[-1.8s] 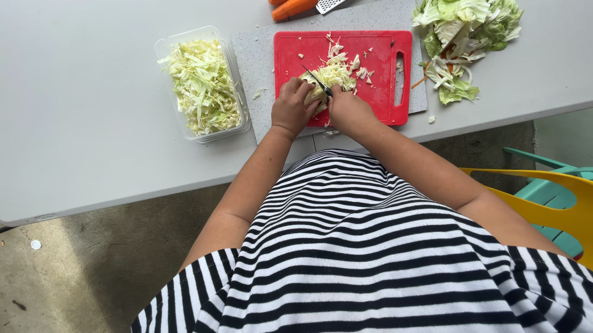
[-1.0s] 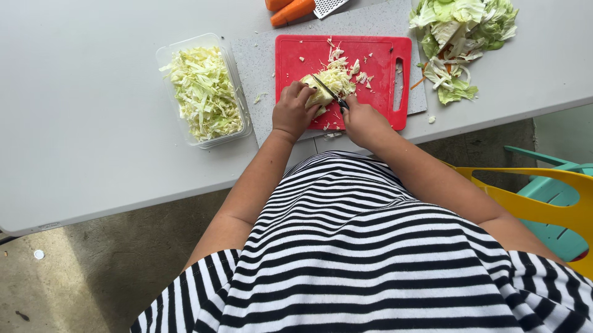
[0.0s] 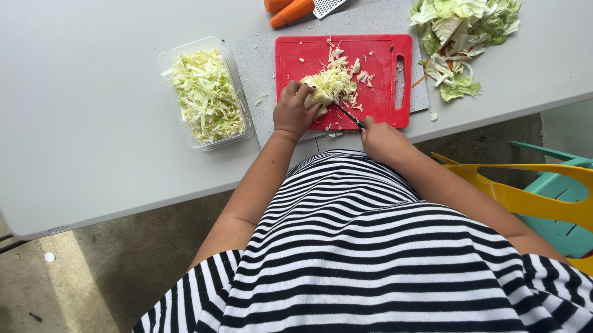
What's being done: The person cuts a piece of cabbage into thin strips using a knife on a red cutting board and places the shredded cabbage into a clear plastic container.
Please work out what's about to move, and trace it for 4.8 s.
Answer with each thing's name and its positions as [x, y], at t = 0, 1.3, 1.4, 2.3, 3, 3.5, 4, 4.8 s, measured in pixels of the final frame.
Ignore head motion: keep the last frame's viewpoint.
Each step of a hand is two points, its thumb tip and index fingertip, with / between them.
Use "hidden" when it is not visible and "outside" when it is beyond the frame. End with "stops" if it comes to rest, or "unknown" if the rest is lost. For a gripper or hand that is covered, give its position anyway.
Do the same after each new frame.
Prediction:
small black-handled knife: [350, 116] [341, 106] [349, 113] [345, 100] [341, 106] [338, 107] [340, 105] [325, 101]
chunk of cabbage: [317, 92] [317, 87] [318, 87] [321, 99] [320, 104] stops
left hand: [318, 105]/[312, 91] [318, 102]/[309, 89] [319, 101]/[311, 88] [324, 116]/[320, 88] [320, 126]/[316, 100] [319, 122]/[315, 98] [318, 126]/[315, 101] [317, 127]/[313, 103]
right hand: [363, 126]/[370, 125] [352, 119]/[358, 117] [356, 126]/[365, 125] [353, 115]/[360, 113] [349, 117]/[356, 114] [347, 120]/[354, 116] [347, 118]/[354, 114] [334, 111]/[343, 108]

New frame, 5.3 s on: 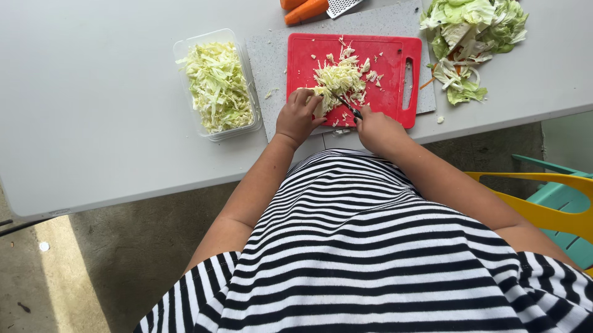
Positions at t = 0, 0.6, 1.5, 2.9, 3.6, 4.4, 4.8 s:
small black-handled knife: [349, 106] [343, 111] [337, 105] [339, 102] [349, 103] [335, 104] [358, 121]
left hand: [323, 123]/[320, 100] [325, 124]/[321, 102] [324, 121]/[318, 102] [323, 115]/[325, 103] [327, 123]/[323, 107] [325, 118]/[321, 107] [311, 118]/[313, 104]
right hand: [359, 120]/[367, 118] [349, 120]/[357, 117] [341, 115]/[349, 114] [346, 114]/[354, 113] [360, 121]/[369, 121] [339, 114]/[348, 111] [368, 134]/[376, 134]

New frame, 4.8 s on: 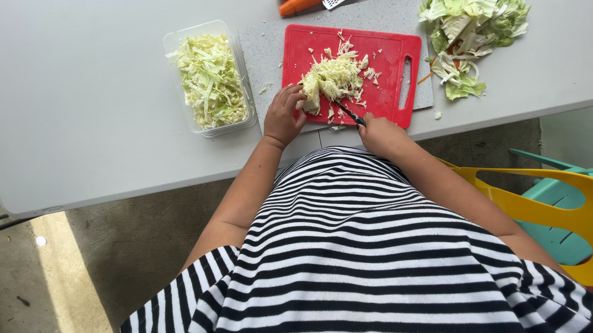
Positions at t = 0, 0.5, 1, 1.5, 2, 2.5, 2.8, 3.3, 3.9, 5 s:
small black-handled knife: [350, 114] [338, 95] [338, 92] [326, 86] [326, 90] [327, 93] [328, 99] [326, 97] [330, 98] [337, 91]
left hand: [303, 112]/[304, 98] [308, 107]/[304, 86] [312, 107]/[313, 89] [313, 104]/[311, 87] [315, 102]/[313, 89] [313, 101]/[311, 89] [314, 100]/[310, 89] [313, 101]/[308, 91] [311, 104]/[307, 92] [309, 99]/[303, 77]
right hand: [361, 127]/[369, 127] [349, 113]/[358, 112] [348, 106]/[356, 102] [334, 101]/[342, 96] [333, 102]/[340, 99] [338, 107]/[346, 106] [334, 110]/[342, 108] [330, 107]/[338, 103] [340, 113]/[349, 111] [347, 108]/[355, 106]

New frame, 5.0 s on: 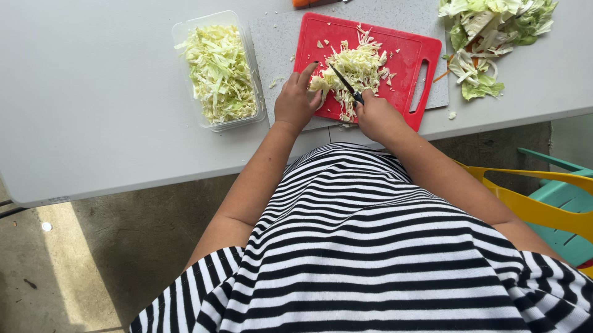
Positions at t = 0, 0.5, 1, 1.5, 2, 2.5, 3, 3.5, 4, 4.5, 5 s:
small black-handled knife: [348, 86] [355, 86] [353, 87] [353, 90] [343, 90] [335, 86] [333, 89] [321, 81] [324, 84] [348, 93] [331, 91]
chunk of cabbage: [318, 88] [314, 87] [320, 84] [317, 102] [319, 90] stops
left hand: [319, 93]/[313, 71] [304, 77]/[304, 62] [310, 95]/[319, 86] [317, 116]/[323, 81] [327, 98]/[309, 74] [321, 99]/[312, 78] [322, 99]/[309, 82] stops
right hand: [358, 103]/[366, 101] [365, 104]/[372, 102] [364, 104]/[371, 103] [363, 107]/[370, 103] [352, 107]/[358, 103] [346, 105]/[351, 99] [341, 107]/[349, 101] [334, 96]/[340, 90] [339, 100]/[344, 94] [363, 112]/[370, 109] [343, 108]/[350, 104]

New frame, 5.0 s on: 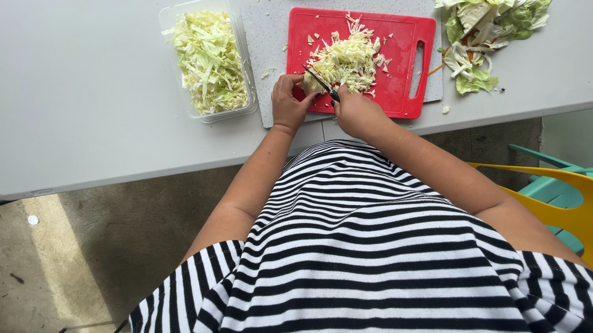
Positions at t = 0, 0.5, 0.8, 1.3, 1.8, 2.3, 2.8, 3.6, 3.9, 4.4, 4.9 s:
small black-handled knife: [324, 86] [324, 89] [330, 94] [347, 101] [355, 91] [359, 87] [346, 91] [334, 92] [346, 89] [334, 87] [333, 93]
chunk of cabbage: [311, 83] [313, 84] [312, 84] [306, 88] [310, 84] [309, 84] [307, 91] [304, 93] [311, 92] [322, 91] [321, 93]
left hand: [316, 95]/[302, 80] [317, 98]/[302, 81] [315, 97]/[302, 80] [306, 99]/[297, 76] [309, 92]/[307, 69] [302, 79]/[301, 69] [300, 98]/[305, 96] [305, 108]/[301, 87] [309, 106]/[305, 84] [324, 108]/[320, 92] [323, 106]/[317, 90]
right hand: [336, 104]/[344, 100] [338, 102]/[339, 93] [343, 107]/[343, 99] [360, 118]/[367, 115] [367, 107]/[370, 111] [368, 106]/[371, 104] [359, 107]/[361, 105] [346, 103]/[351, 101] [357, 103]/[363, 101] [344, 103]/[351, 99] [343, 108]/[351, 107]

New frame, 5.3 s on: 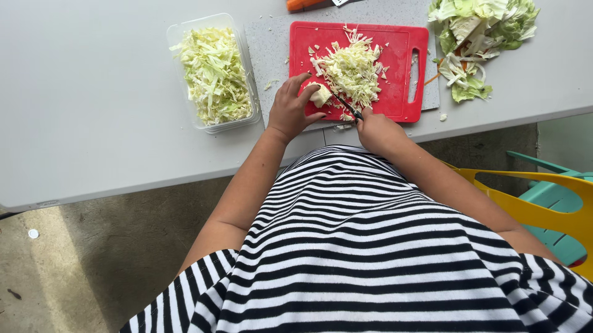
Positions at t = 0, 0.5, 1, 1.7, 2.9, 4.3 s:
small black-handled knife: [347, 105] [334, 95] [346, 111] [338, 102] [339, 105] [374, 85]
left hand: [322, 112]/[313, 87] [318, 103]/[317, 94] [319, 102]/[318, 94] [319, 107]/[317, 100] [321, 105]/[318, 100] [316, 99]/[319, 80]
right hand: [359, 119]/[368, 119] [343, 106]/[351, 104] [358, 125]/[366, 124] [349, 118]/[358, 118] [350, 122]/[358, 123] [385, 102]/[390, 102]

